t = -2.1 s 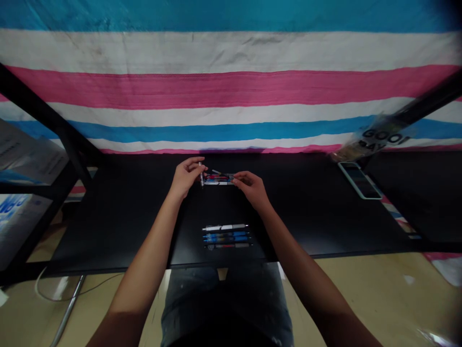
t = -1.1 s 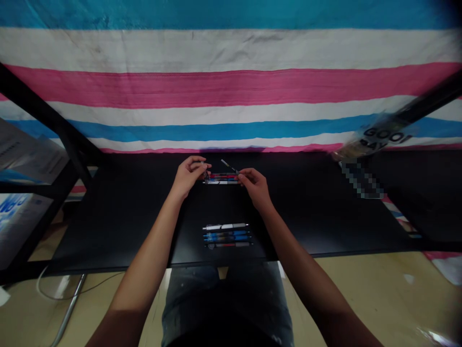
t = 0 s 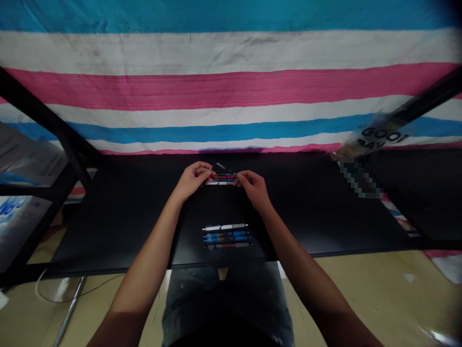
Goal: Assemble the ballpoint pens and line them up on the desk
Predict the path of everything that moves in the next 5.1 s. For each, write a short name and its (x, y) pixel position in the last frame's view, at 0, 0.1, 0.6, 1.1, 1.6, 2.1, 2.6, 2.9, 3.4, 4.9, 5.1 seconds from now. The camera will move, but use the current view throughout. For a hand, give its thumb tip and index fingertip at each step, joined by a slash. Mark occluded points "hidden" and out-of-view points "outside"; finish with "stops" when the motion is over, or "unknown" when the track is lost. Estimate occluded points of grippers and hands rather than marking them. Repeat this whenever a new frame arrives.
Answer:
dark ballpoint pen: (209, 173) (209, 174) (210, 174) (217, 180) (221, 183) (222, 183) (222, 183) (222, 183) (221, 182) (213, 180) (213, 180)
left hand: (213, 172)/(212, 168) (212, 172)/(212, 168) (212, 173)/(215, 170) (216, 183)/(221, 182) (221, 185)/(223, 185) (219, 185)/(222, 184) (219, 185)/(222, 183) (220, 186)/(223, 184) (220, 184)/(220, 181) (188, 157)/(196, 177) (190, 159)/(196, 177)
right hand: (237, 175)/(236, 179) (236, 177)/(236, 177) (235, 178)/(235, 177) (233, 179)/(233, 178) (229, 184)/(229, 181) (233, 182)/(232, 182) (233, 181)/(233, 187) (233, 181)/(233, 186) (234, 181)/(234, 186) (221, 186)/(222, 185) (221, 185)/(223, 184)

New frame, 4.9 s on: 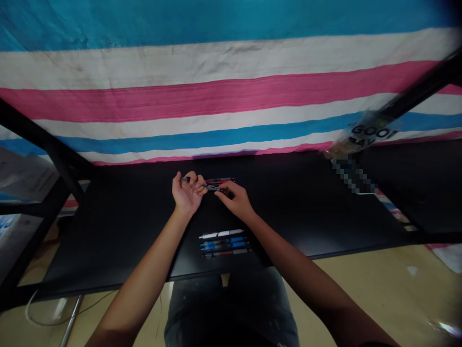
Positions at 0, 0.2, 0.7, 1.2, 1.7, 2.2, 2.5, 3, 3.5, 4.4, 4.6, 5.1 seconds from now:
dark ballpoint pen: (207, 187) (208, 187) (208, 186) (208, 185) (209, 185) (210, 184) (210, 184) (210, 184) (210, 184) (217, 189) (217, 189) (215, 194)
left hand: (181, 166)/(190, 185) (183, 167)/(190, 185) (184, 167)/(190, 184) (184, 168)/(191, 183) (185, 169)/(191, 181) (186, 169)/(194, 174) (186, 170)/(194, 173) (185, 169)/(193, 174) (188, 171)/(193, 174) (205, 187)/(200, 188) (205, 194)/(201, 190) (201, 196)/(201, 196)
right hand: (216, 192)/(217, 191) (216, 191)/(218, 190) (218, 190)/(219, 189) (219, 189)/(219, 188) (218, 189)/(219, 189) (219, 189)/(220, 188) (219, 189)/(219, 188) (219, 189)/(219, 188) (220, 188)/(220, 188) (230, 188)/(230, 194) (231, 191)/(230, 188) (231, 194)/(231, 193)

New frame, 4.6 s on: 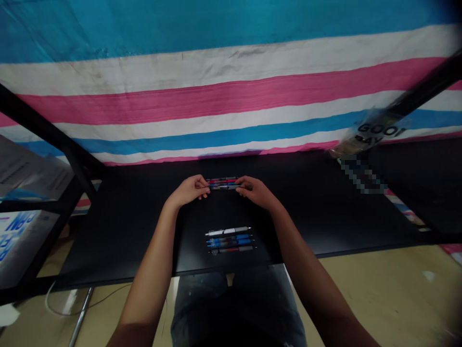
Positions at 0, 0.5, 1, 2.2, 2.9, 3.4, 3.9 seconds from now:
white ballpoint pen: (223, 231) (223, 231) (223, 231) (223, 231) (222, 191) stops
left hand: (211, 192)/(207, 188) (207, 195)/(206, 195) (207, 194)/(207, 192) (208, 182)/(207, 182) (225, 191)/(226, 193) (223, 190)/(224, 196) (220, 192)/(222, 190)
right hand: (237, 190)/(235, 187) (236, 193)/(236, 191) (237, 192)/(238, 192) (234, 223)/(232, 218) (227, 194)/(228, 196) (230, 188)/(230, 189) (230, 190)/(233, 186)

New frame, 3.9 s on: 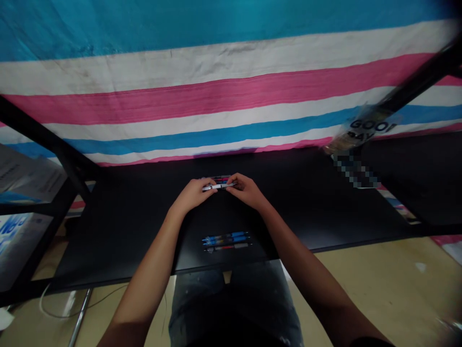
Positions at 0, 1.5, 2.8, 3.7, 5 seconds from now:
grey pen grip with refill: hidden (246, 170) (243, 179) (242, 181) (239, 181)
right hand: (225, 188)/(228, 184) (248, 166)/(247, 170) (233, 178)/(238, 183) (232, 180)/(232, 180) (230, 181)/(228, 177)

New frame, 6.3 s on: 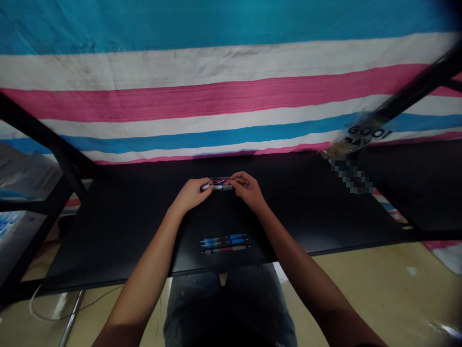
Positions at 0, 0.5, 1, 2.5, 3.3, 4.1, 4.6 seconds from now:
right hand: (231, 181)/(232, 180) (231, 179)/(227, 181) (233, 179)/(227, 177) (229, 183)/(225, 185) (228, 184)/(224, 187) (240, 177)/(230, 181) (239, 175)/(234, 180)

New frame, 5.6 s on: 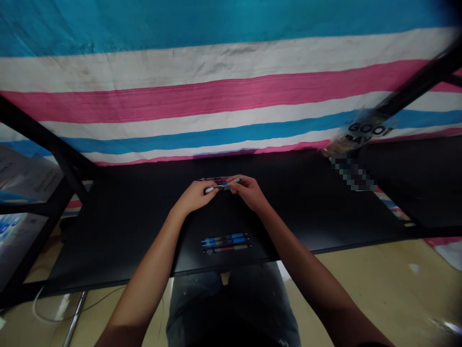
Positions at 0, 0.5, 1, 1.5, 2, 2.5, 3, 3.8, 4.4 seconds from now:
white ballpoint pen: (210, 189) (209, 189) (209, 188) (210, 186) (208, 184) (208, 185) (206, 184) (205, 179) (205, 184)
left hand: (217, 190)/(220, 192) (216, 190)/(217, 191) (217, 188)/(218, 191) (217, 187)/(218, 187) (215, 183)/(217, 183) (216, 185)/(217, 184) (213, 183)/(216, 181) (207, 176)/(211, 177) (208, 173)/(210, 169)

